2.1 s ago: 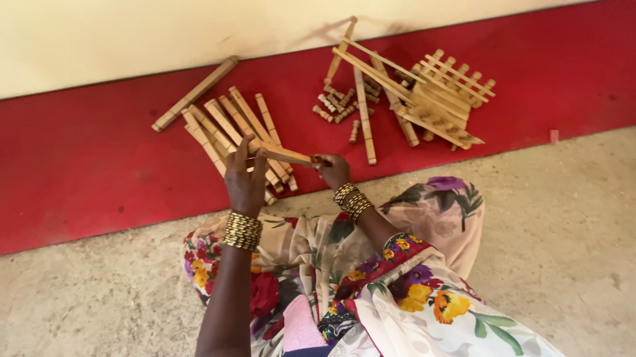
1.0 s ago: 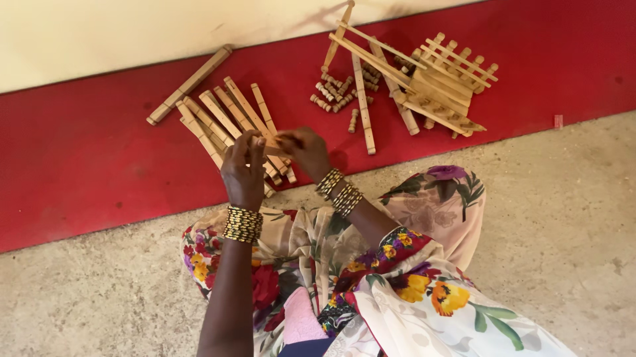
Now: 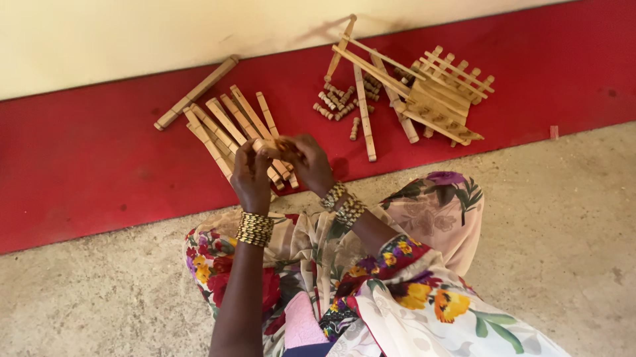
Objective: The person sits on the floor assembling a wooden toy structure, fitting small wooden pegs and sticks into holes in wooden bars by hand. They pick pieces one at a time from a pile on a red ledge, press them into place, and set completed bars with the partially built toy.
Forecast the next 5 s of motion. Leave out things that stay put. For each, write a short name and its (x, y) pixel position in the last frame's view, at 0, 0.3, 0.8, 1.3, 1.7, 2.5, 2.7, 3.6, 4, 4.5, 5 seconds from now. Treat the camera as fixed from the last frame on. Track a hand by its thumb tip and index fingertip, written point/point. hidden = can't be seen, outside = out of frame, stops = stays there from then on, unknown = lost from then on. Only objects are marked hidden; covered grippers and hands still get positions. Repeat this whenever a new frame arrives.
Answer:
grooved wooden bar: (272, 149) (293, 145) (342, 106) (298, 147) (301, 146) (296, 145) (295, 148) (293, 151) (288, 152) (287, 151) (283, 146)
small orange and dark rag: (286, 147) (306, 150) (366, 102) (336, 153) (304, 142) (298, 142) (304, 142) (302, 148) (302, 152) (304, 154) (289, 145)
left hand: (262, 149)/(255, 140) (290, 147)/(284, 134) (287, 155)/(282, 146) (271, 153)/(262, 144) (306, 151)/(302, 141) (299, 149)/(296, 133) (293, 151)/(287, 137) (288, 147)/(278, 140) (278, 143)/(272, 135) stops
right hand: (283, 152)/(281, 138) (295, 153)/(297, 137) (364, 99)/(361, 99) (332, 149)/(328, 149) (309, 147)/(305, 137) (304, 141)/(296, 133) (307, 144)/(301, 138) (306, 148)/(302, 138) (301, 150)/(298, 139) (306, 155)/(302, 144) (296, 151)/(291, 139)

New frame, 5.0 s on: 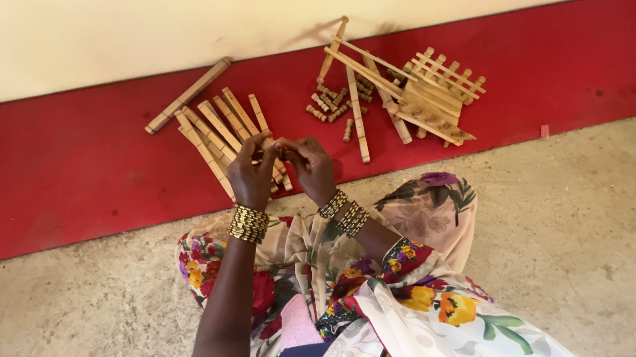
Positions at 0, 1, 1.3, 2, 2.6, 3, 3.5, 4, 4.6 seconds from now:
grooved wooden bar: (276, 149) (272, 153) (273, 155) (287, 161) (286, 163) (275, 156) (285, 159) (273, 157) (269, 157)
small orange and dark rag: (282, 148) (283, 152) (277, 148) (285, 151) (296, 148) (281, 151) (292, 148) (284, 155) (285, 159)
left hand: (273, 144)/(266, 134) (271, 148)/(263, 139) (269, 152)/(262, 140) (273, 153)/(266, 142) (262, 157)/(255, 142) (267, 156)/(258, 146) (268, 155)/(258, 147) (259, 154)/(250, 150) (254, 152)/(245, 150)
right hand: (289, 153)/(284, 141) (284, 151)/(280, 135) (286, 151)/(277, 143) (294, 153)/(286, 141) (306, 146)/(297, 144) (284, 157)/(282, 150) (296, 149)/(294, 138) (287, 162)/(287, 156) (287, 161)/(285, 157)

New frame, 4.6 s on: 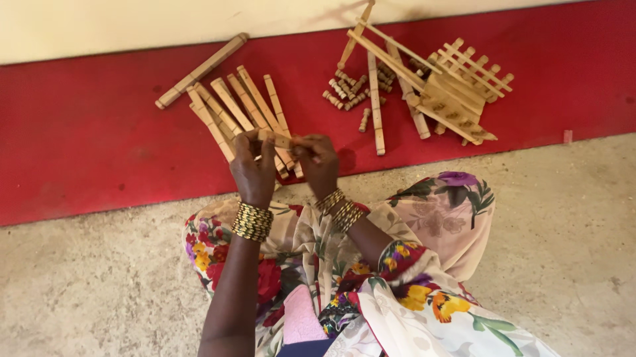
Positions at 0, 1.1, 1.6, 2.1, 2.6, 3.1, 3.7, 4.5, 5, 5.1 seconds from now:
grooved wooden bar: (281, 142) (294, 145) (288, 146) (277, 145) (295, 148) (281, 149) (283, 142) (289, 147) stops
small orange and dark rag: (297, 145) (312, 148) (316, 148) (304, 148) (324, 154) (306, 153) (292, 136) (310, 148) (300, 142) (306, 146)
left hand: (267, 135)/(258, 133) (275, 137)/(265, 134) (270, 140)/(260, 138) (259, 139)/(254, 136) (271, 142)/(268, 124) (258, 139)/(253, 131) (279, 142)/(272, 125) (276, 139)/(271, 125) (280, 141)/(272, 129) (282, 142)/(272, 129)
right hand: (299, 147)/(297, 143) (317, 147)/(313, 143) (310, 151)/(314, 135) (301, 147)/(305, 139) (319, 151)/(319, 147) (302, 153)/(302, 146) (295, 141)/(296, 134) (306, 147)/(306, 139) (302, 146)/(301, 138) (307, 146)/(306, 140)

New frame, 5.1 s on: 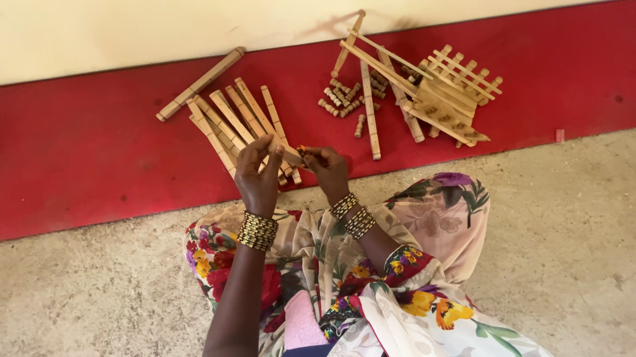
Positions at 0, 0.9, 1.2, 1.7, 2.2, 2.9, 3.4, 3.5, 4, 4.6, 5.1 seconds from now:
grooved wooden bar: (288, 154) (297, 142) (298, 147) (301, 149) (297, 151) (289, 143) (232, 126) (225, 98) (246, 89) (320, 94) (328, 130)
small orange and dark rag: (304, 153) (303, 137) (308, 142) (299, 137) (293, 151) (300, 130) (309, 143) (299, 137) (306, 151) (292, 161) (293, 160)
left hand: (279, 149)/(269, 137) (298, 150)/(296, 140) (303, 153)/(299, 137) (310, 153)/(310, 147) (302, 152)/(300, 138) (270, 129)/(268, 116) (188, 103)/(208, 92) (238, 118)/(259, 91) (261, 117)/(278, 106) (273, 151)/(303, 160) (301, 169)/(293, 160)
right hand: (304, 153)/(304, 147) (309, 143)/(308, 135) (313, 146)/(312, 139) (306, 136)/(306, 133) (301, 151)/(299, 144) (308, 141)/(302, 125) (304, 150)/(301, 131) (298, 143)/(293, 131) (304, 161)/(295, 156) (297, 158)/(293, 147) (298, 156)/(291, 145)

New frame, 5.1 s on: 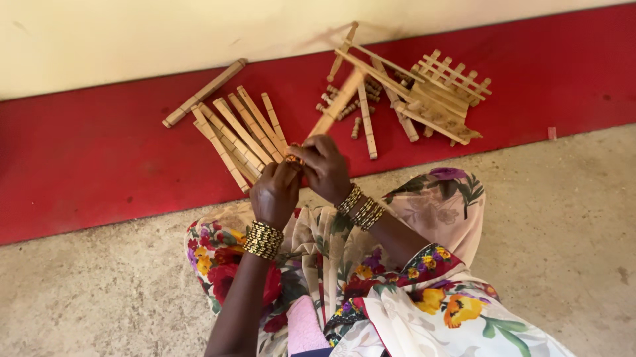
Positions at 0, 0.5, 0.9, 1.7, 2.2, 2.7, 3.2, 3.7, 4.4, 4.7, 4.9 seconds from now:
grooved wooden bar: (323, 124) (318, 149) (259, 134) (243, 134) stops
grooved wooden bar: (367, 114) (367, 114) (367, 114) (367, 114) (365, 110) (342, 139) (320, 147) (310, 137) (319, 131) (332, 141) (326, 139)
small orange and dark rag: (292, 159) (327, 127) (268, 159) (285, 166) (304, 172) (320, 178) (320, 162) (309, 143) (312, 132) (320, 137) (315, 140)
left hand: (300, 169)/(292, 160) (297, 184)/(287, 173) (276, 170)/(261, 164) (291, 167)/(269, 145) (328, 157)/(316, 143) (315, 166)/(320, 170) (292, 157)/(287, 152) (297, 138)/(290, 133) (298, 129)/(304, 125) (292, 128)/(301, 122) (300, 130)/(311, 126)
right hand: (297, 155)/(290, 144) (326, 128)/(323, 125) (266, 162)/(258, 148) (271, 159)/(263, 156) (355, 147)/(364, 150) (313, 174)/(306, 174) (323, 157)/(317, 155) (311, 137)/(305, 137) (315, 140)/(308, 130) (330, 130)/(324, 125) (320, 133)/(316, 125)

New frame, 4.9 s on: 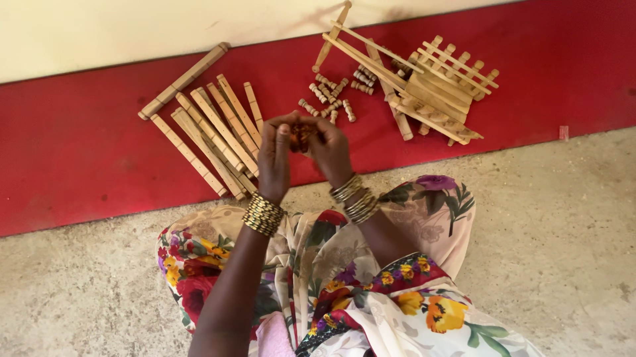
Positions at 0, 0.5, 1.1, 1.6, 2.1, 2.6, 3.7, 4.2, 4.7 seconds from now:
grooved wooden bar: (301, 145) (285, 145) (285, 148) (282, 147) (283, 155) (284, 158) (288, 158) (293, 165) (291, 163)
small orange and dark rag: (300, 137) (285, 141) (290, 145) (292, 146) (312, 152) (294, 155) (308, 158) (287, 162) (315, 160)
left hand: (282, 127)/(294, 122) (270, 132)/(282, 122) (276, 131)/(289, 122) (266, 130)/(279, 124) (241, 135)/(264, 144) (256, 139)/(264, 127) (257, 124)/(272, 112) (254, 130)/(261, 126) (249, 125)/(259, 118)
right hand: (305, 129)/(302, 119) (293, 146)/(292, 127) (292, 148)/(289, 127) (297, 149)/(291, 130) (313, 144)/(305, 139) (294, 161)/(291, 145) (304, 164)/(304, 147) (283, 167)/(287, 148) (313, 159)/(308, 155)

